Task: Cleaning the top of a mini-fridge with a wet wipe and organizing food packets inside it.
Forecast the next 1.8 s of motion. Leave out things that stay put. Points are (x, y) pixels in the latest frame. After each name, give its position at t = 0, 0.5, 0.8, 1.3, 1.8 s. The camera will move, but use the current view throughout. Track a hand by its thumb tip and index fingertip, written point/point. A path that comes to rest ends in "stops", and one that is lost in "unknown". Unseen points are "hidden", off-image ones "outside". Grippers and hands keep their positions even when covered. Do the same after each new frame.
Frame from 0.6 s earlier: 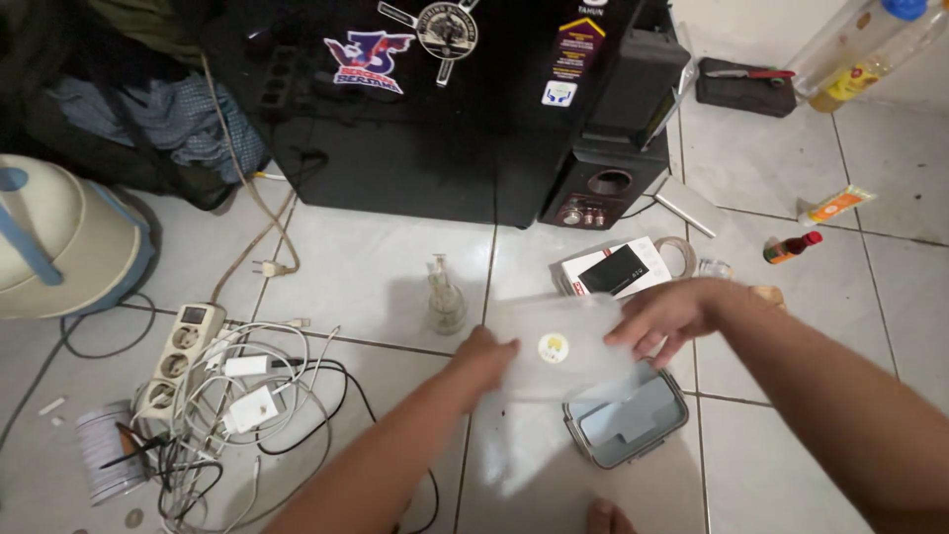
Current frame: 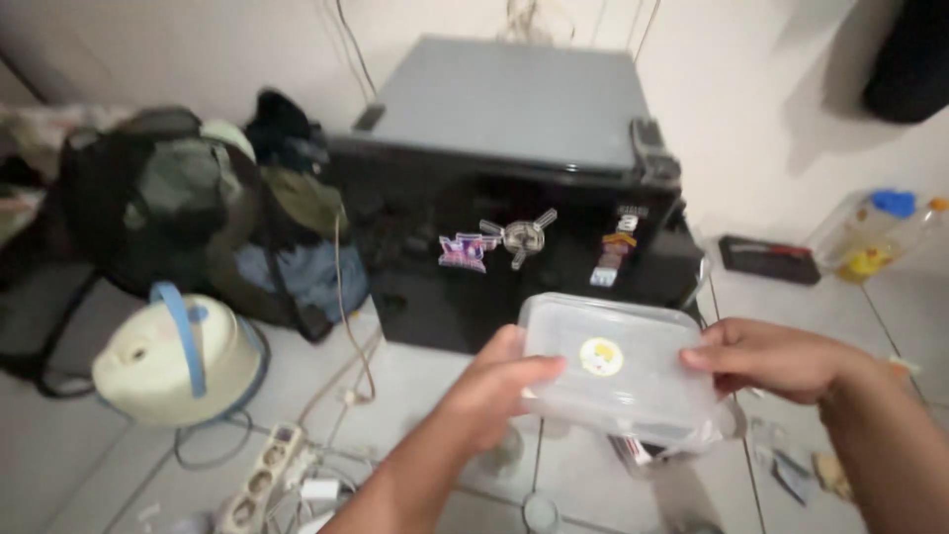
clear plastic container with round sticker on lid: (615, 371) (509, 237) (474, 120) (444, 95) (452, 99)
left hand: (555, 362)/(549, 346) (448, 170)/(472, 177) (427, 47)/(450, 74) (376, 61)/(399, 95) (394, 53)/(406, 84)
right hand: (683, 359)/(680, 386) (555, 320)/(585, 199) (475, 184)/(517, 121) (442, 132)/(469, 91) (441, 137)/(467, 91)

